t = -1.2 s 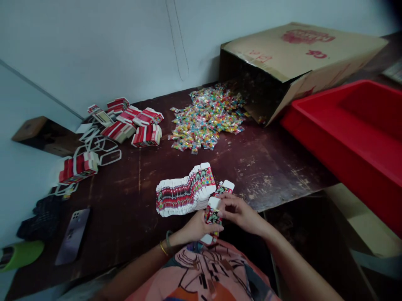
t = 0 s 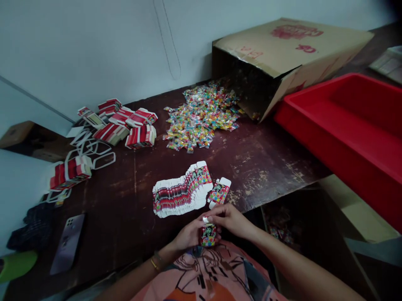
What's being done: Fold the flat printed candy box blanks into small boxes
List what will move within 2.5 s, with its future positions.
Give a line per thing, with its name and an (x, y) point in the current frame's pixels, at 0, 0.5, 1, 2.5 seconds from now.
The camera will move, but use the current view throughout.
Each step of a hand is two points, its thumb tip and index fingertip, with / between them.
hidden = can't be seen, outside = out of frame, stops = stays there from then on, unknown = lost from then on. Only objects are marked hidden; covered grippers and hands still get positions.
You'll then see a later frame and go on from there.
colorful printed candy box: (208, 233) (203, 232) (198, 211) (219, 206)
left hand: (205, 225)/(215, 215) (208, 230)/(210, 219) (205, 217)/(208, 207) (220, 198)/(227, 199)
right hand: (207, 218)/(204, 221) (215, 197)/(208, 195) (224, 133)/(221, 130) (227, 195)/(219, 193)

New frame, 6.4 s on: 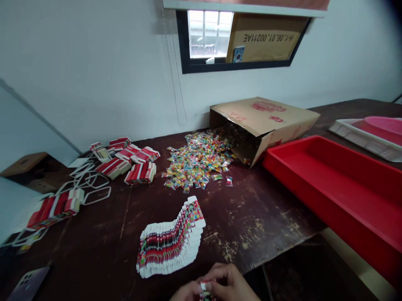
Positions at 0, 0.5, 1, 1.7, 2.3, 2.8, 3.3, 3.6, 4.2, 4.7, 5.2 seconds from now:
colorful printed candy box: (206, 293) hidden hidden (201, 255) (212, 256) (206, 262) hidden hidden hidden hidden hidden
colorful printed candy box: hidden hidden hidden hidden hidden hidden (196, 214) (194, 212) (199, 277) (200, 284) outside
small clear candy packet: (229, 181) (229, 181) (218, 239) (212, 242) hidden hidden hidden hidden hidden hidden hidden
right hand: (204, 283)/(201, 286) (213, 259)/(211, 259) (224, 275)/(219, 245) (214, 243)/(212, 245) (210, 260)/(206, 255) (211, 257)/(204, 248) (230, 245)/(225, 238) (198, 222)/(194, 214) (202, 274)/(203, 274) (208, 268)/(209, 259) (205, 290)/(205, 289)

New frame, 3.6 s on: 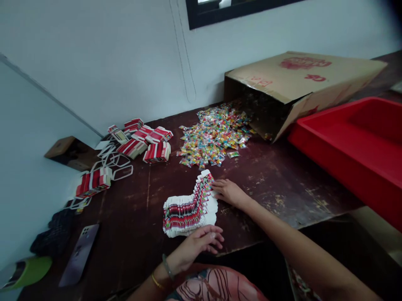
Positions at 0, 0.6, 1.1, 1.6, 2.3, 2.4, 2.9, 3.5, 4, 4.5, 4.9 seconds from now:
colorful printed candy box: (210, 186) (219, 241) (220, 246) (224, 261) (220, 259) (220, 260) (212, 255) (214, 211) (228, 230) (228, 237) (233, 230)
small clear candy packet: (233, 154) (233, 154) (233, 154) (233, 154) (233, 154) (233, 154) (233, 153) (234, 237) (228, 215) hidden hidden
left hand: (216, 234)/(222, 233) (230, 256)/(230, 253) (222, 237)/(217, 226) (221, 248)/(220, 234) (215, 249)/(221, 228) (214, 250)/(220, 227) (211, 264)/(218, 247) (214, 219)/(213, 211) (230, 243)/(230, 224) (224, 224)/(233, 231) (229, 231)/(234, 227)
right hand: (214, 195)/(209, 188) (220, 237)/(221, 237) (226, 234)/(226, 226) (224, 250)/(223, 249) (219, 244)/(213, 243) (223, 250)/(212, 247) (232, 162)/(230, 155) (240, 257)/(230, 244) (232, 214)/(230, 215) (235, 237)/(227, 227) (232, 231)/(226, 229)

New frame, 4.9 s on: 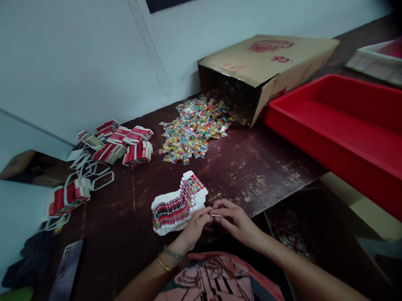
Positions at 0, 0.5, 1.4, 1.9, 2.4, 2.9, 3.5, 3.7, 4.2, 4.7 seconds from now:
colorful printed candy box: hidden (197, 183) (190, 183) (194, 230) (200, 236) (207, 245) (210, 252) (211, 249) (199, 249) (178, 242)
left hand: (214, 219)/(219, 215) (217, 221)/(222, 217) (195, 218)/(201, 216) (204, 230)/(207, 225) (217, 256)/(218, 243) (209, 237)/(204, 222) (211, 239)/(218, 222) (211, 247)/(219, 225) (204, 246)/(208, 232) (184, 247)/(191, 238)
right hand: (216, 218)/(210, 218) (218, 216)/(211, 213) (196, 188)/(190, 184) (206, 228)/(198, 217) (208, 239)/(206, 242) (216, 224)/(217, 229) (211, 231)/(214, 246) (212, 235)/(207, 236) (213, 167)/(208, 162) (215, 191)/(210, 182)

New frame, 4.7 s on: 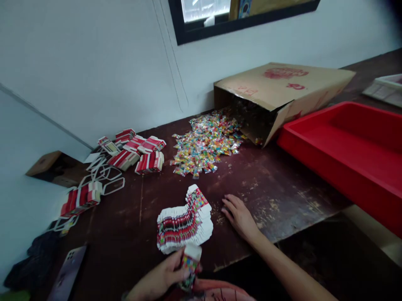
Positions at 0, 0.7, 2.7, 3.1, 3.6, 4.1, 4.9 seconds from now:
colorful printed candy box: (189, 268) (217, 252) hidden hidden hidden hidden hidden
colorful printed candy box: hidden (202, 205) (199, 200) (205, 248) (219, 264) (228, 276) (214, 281)
left hand: (193, 273)/(200, 263) (225, 262)/(226, 240) (207, 251)/(214, 246) (209, 249)/(213, 242) (227, 272)/(224, 258) (225, 272)/(223, 260) (212, 268)/(217, 246)
right hand: (226, 211)/(221, 201) (223, 238)/(221, 236) (202, 202)/(199, 202) (212, 248)/(204, 237) (222, 264)/(226, 264) (233, 262)/(230, 258) (215, 263)/(210, 264)

